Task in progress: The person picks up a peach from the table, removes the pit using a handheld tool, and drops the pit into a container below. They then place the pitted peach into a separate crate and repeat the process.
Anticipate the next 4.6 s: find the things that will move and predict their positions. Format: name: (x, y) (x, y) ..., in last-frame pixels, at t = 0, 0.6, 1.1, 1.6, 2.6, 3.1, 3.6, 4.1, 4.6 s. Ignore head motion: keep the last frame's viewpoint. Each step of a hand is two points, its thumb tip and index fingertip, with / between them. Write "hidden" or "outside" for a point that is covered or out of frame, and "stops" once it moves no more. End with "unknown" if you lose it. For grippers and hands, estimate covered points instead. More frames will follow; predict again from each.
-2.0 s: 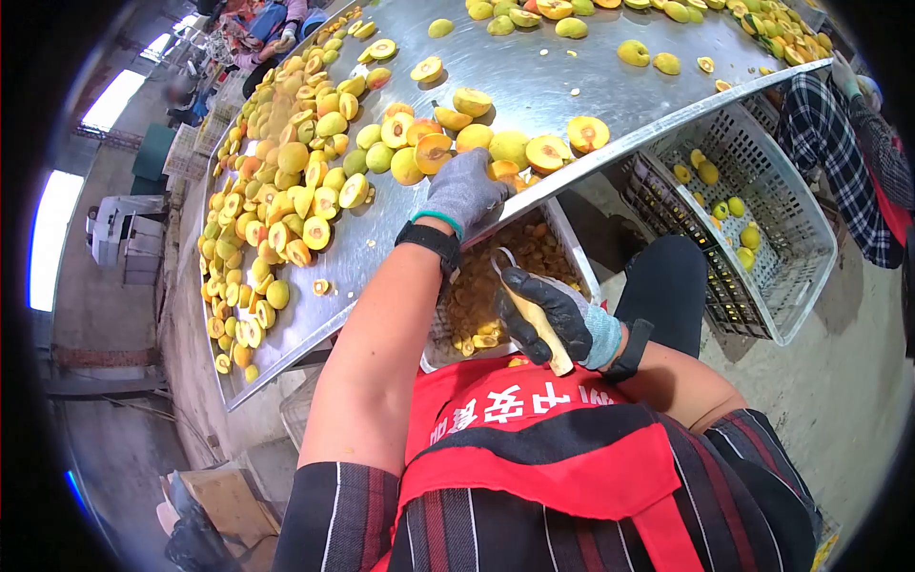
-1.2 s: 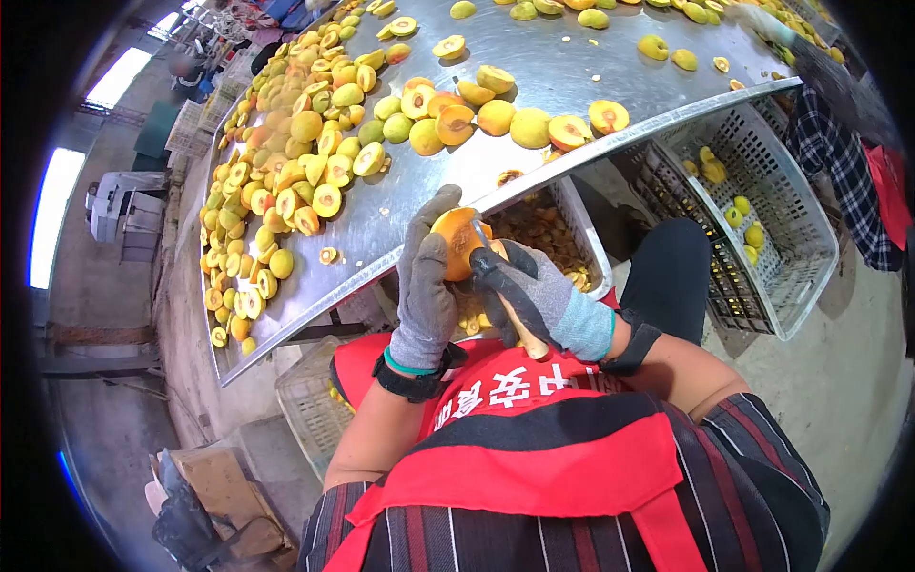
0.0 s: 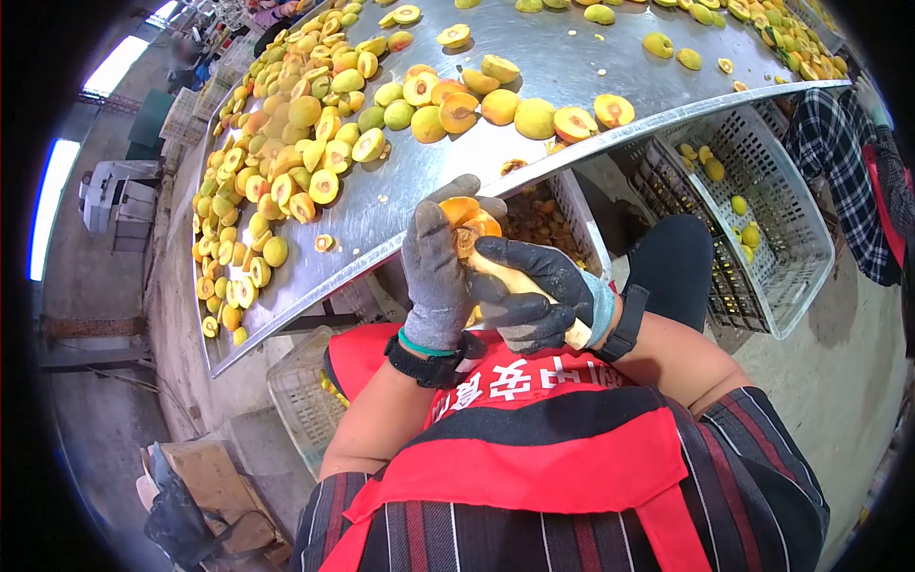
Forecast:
wooden-handled pitting tool: (523, 289) (613, 112) (465, 159) (585, 111) (412, 268) (421, 305) (434, 336) (417, 330) (432, 334)
yellow-orange peach half: (613, 110) (603, 91) (595, 106) (574, 122) (328, 268) (326, 275) (336, 278) (343, 279) (345, 264)
peach half with a leaf: (535, 117) (535, 117) (425, 164) (345, 220) (321, 241) stops
yellow peach half: (459, 113) (459, 113) (431, 122) (397, 167) stops
left hand: (424, 206)/(469, 184) (281, 357)/(264, 343) (376, 227)/(359, 190) (356, 244)/(341, 200) (314, 273)/(337, 215) (341, 289)/(341, 226) (349, 287)/(361, 222) (318, 282)/(366, 221) (304, 264)/(344, 218)
right hand: (489, 240)/(500, 284) (581, 93)/(607, 97) (418, 138)/(438, 141) (571, 114)/(586, 112) (375, 272)/(399, 273) (373, 291)/(395, 314) (381, 308)/(402, 338) (379, 282)/(386, 335) (401, 290)/(414, 343)

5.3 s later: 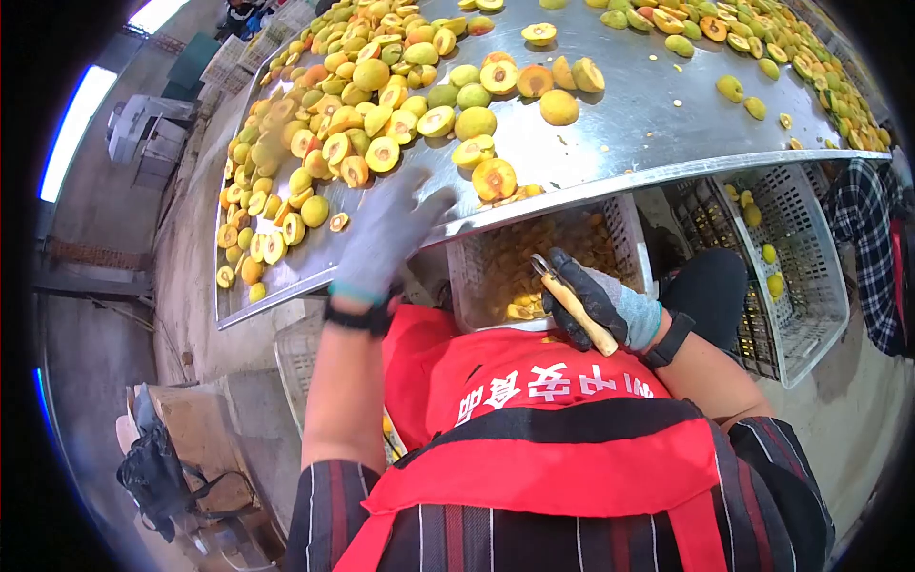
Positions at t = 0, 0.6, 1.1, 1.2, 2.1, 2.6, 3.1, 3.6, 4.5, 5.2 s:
wooden-handled pitting tool: (572, 303) (575, 235) (557, 260) (554, 262) (571, 324) (570, 309) (571, 303) (547, 294) (521, 280) (536, 259)
yellow-orange peach half: (493, 179) (508, 194) (512, 230) (510, 234) (520, 250) (395, 266) hidden hidden hidden hidden
peach half with a leaf: (373, 208) (373, 208) (373, 208) (373, 208) (373, 208) (373, 208) (373, 205) (425, 238) (482, 276) (469, 275)
left hand: (448, 197)/(422, 182) (499, 188)/(502, 172) (520, 247)/(495, 176) (524, 257)/(499, 185) (511, 260)/(527, 193) (359, 261)/(397, 231) (376, 214)/(368, 188) (381, 212)/(445, 205) (456, 258)/(489, 238) (432, 250)/(480, 241)
right hand: (561, 260)/(552, 306) (554, 236)/(547, 226) (537, 269)/(544, 263) (530, 284)/(537, 272) (549, 277)/(533, 331) (549, 288)/(547, 311) (556, 270)/(549, 302) (516, 269)/(519, 286) (512, 300)/(523, 280) (506, 281)/(521, 259)

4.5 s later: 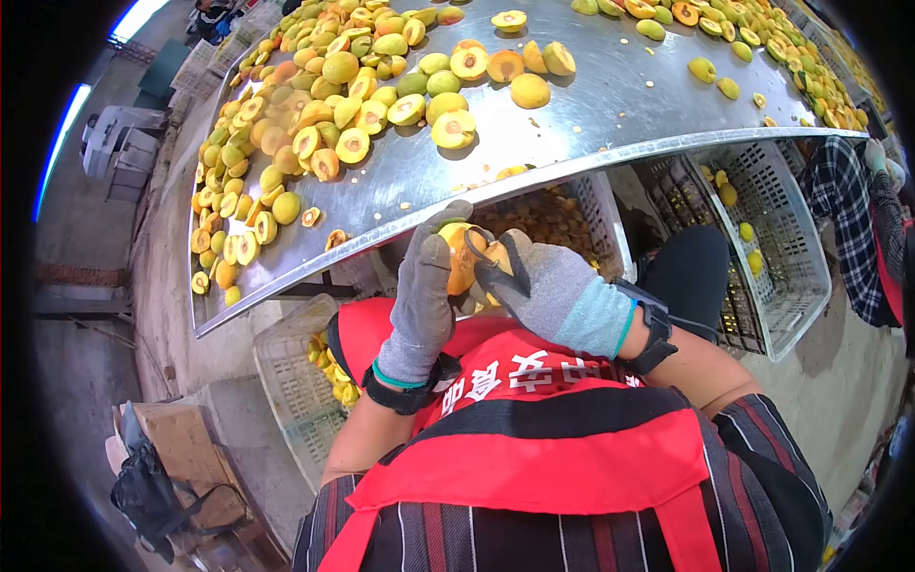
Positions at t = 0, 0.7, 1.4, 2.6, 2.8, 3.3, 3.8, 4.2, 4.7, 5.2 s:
wooden-handled pitting tool: (499, 260) (514, 234) (513, 222) (491, 259) (489, 265) (478, 255) (485, 260) (491, 262) (503, 282) (499, 275)
peach half with a leaf: (459, 256) (446, 256) (475, 251) (461, 246) (460, 251) (443, 234) (438, 256) (440, 259) (436, 262) (447, 264)
left hand: (432, 238)/(465, 217) (407, 231)/(455, 221) (454, 228)/(476, 209) (428, 230)/(459, 204) (422, 226)/(452, 207) (401, 213)/(440, 188) (391, 239)/(446, 202) (400, 234)/(452, 212) (414, 250)/(447, 216) (403, 225)/(465, 217)
right hand: (491, 281)/(501, 261) (484, 258)/(499, 236) (480, 259)/(487, 219) (482, 289)/(484, 266) (487, 297)/(479, 274) (454, 276)/(455, 251) (478, 296)/(482, 263) (487, 286)/(499, 254) (470, 313)/(483, 307) (471, 295)/(483, 300)

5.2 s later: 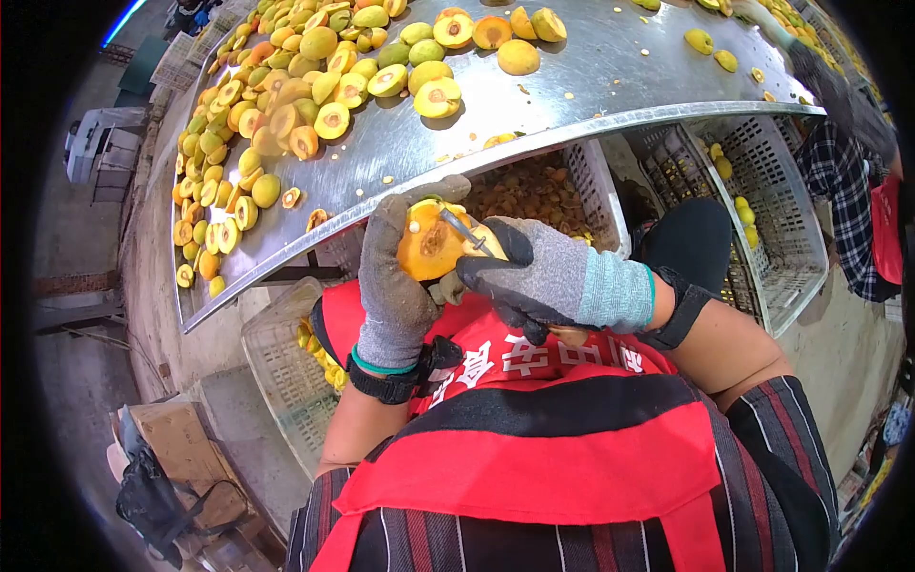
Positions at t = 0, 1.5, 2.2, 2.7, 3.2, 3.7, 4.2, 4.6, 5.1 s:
wooden-handled pitting tool: (490, 250) (494, 246) (498, 252) (534, 273) (538, 275) (525, 264) (538, 245) (538, 253) (537, 255)
peach half with a leaf: (433, 239) (485, 206) (491, 209) (493, 206) (496, 203) (483, 190) (300, 268) hidden hidden
orange peach half: (303, 142) (303, 142) (303, 142) (303, 142) (303, 142) (303, 142) (303, 142) (303, 142) (322, 142)
left hand: (382, 199)/(451, 187) (469, 177)/(487, 165) (485, 181)/(508, 184) (475, 169)/(506, 169) (454, 166)/(499, 155) (433, 155)/(491, 145) (256, 259)/(292, 233) (286, 152)/(267, 141) (341, 162)/(323, 131)
right hand: (460, 274)/(473, 278) (486, 277)/(488, 263) (485, 288)/(486, 274) (494, 286)/(505, 294) (500, 258)/(498, 268) (501, 249)/(497, 270) (528, 196)/(511, 244) (519, 210)/(507, 250) (514, 231)/(507, 260)

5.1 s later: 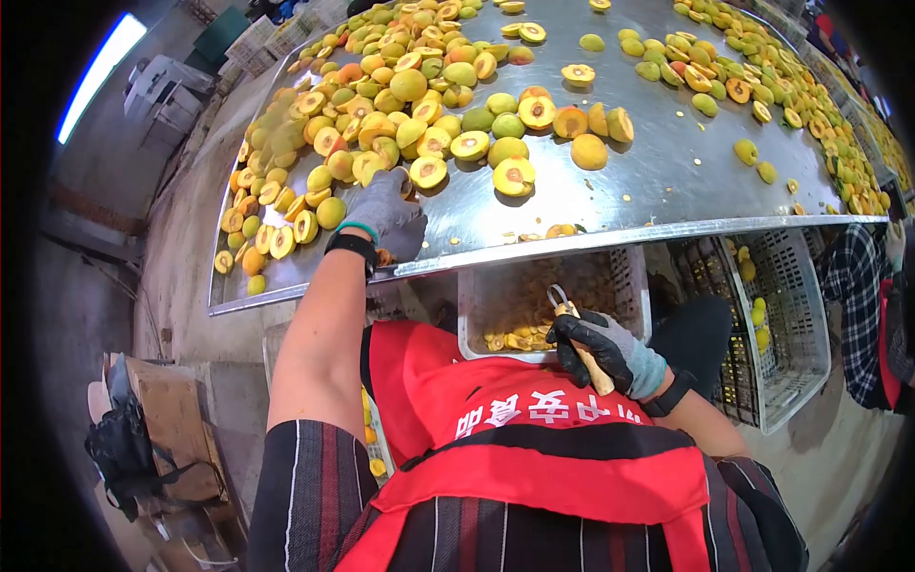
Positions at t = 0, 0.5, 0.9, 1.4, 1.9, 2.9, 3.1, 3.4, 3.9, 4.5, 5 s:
wooden-handled pitting tool: (580, 340) (593, 339) (585, 290) (561, 286) (544, 305) (588, 345) (602, 348) (586, 351) (599, 345) (565, 320) (554, 334)
orange peach half: (399, 186) (442, 180) (540, 264) (512, 274) (515, 279) (502, 256) (380, 303) hidden hidden hidden hidden
yellow peach half: (427, 172) (427, 172) (427, 172) (427, 172) (427, 172) (427, 172) (427, 172) (427, 172) (490, 231) (509, 293) (521, 287)
peach pit: hidden hidden (546, 259) (517, 278) (527, 285) (565, 288) (582, 298) (562, 301) (580, 292) hidden hidden
left hand: (416, 213)/(404, 177) (446, 192)/(432, 180) (532, 305)/(542, 263) (475, 260)/(513, 231) (495, 270)/(520, 242) (470, 241)/(507, 233) (377, 292)/(370, 272) (389, 254)/(369, 232) (492, 226)/(500, 218) (482, 267)/(537, 269) (505, 278)/(536, 269)
right hand: (566, 318)/(553, 340) (582, 316)/(567, 339) (579, 242)/(555, 253) (541, 297)/(555, 282) (518, 335)/(531, 312) (583, 320)/(571, 351) (595, 316)/(581, 350) (580, 311)/(566, 352) (596, 309)/(577, 350) (546, 324)/(544, 326) (533, 331)/(528, 338)

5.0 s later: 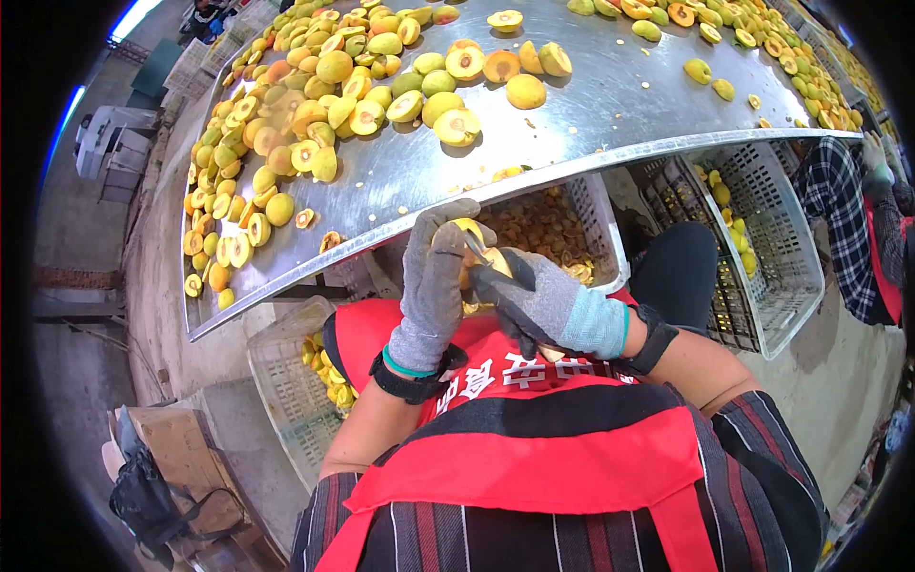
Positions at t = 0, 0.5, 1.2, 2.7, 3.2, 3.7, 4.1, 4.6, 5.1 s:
wooden-handled pitting tool: (505, 279) (524, 299) (536, 297) (576, 263) (526, 292) (528, 260) (514, 265) (518, 293) (498, 285)
yellow peach half: (466, 237) (482, 227) (483, 232) hidden hidden hidden hidden hidden hidden
yellow peach half: (456, 127) (456, 127) (456, 127) (480, 172) (467, 237) (468, 248) (470, 253) (467, 261) (487, 252)
left hand: (436, 227)/(475, 214) (468, 207)/(493, 205) (447, 202)/(492, 189) (459, 171)/(471, 153) (444, 231)/(479, 205) (424, 235)/(468, 206) (451, 245)/(469, 211) (446, 239)/(475, 224) (477, 229)/(493, 222)
right hand: (478, 279)/(480, 289) (482, 270)/(488, 297) (498, 258)/(507, 298) (560, 227)/(543, 256) (511, 266)/(493, 296) (504, 255)/(511, 273) (491, 280)/(502, 276) (488, 292)/(495, 317) (478, 307)/(487, 297)

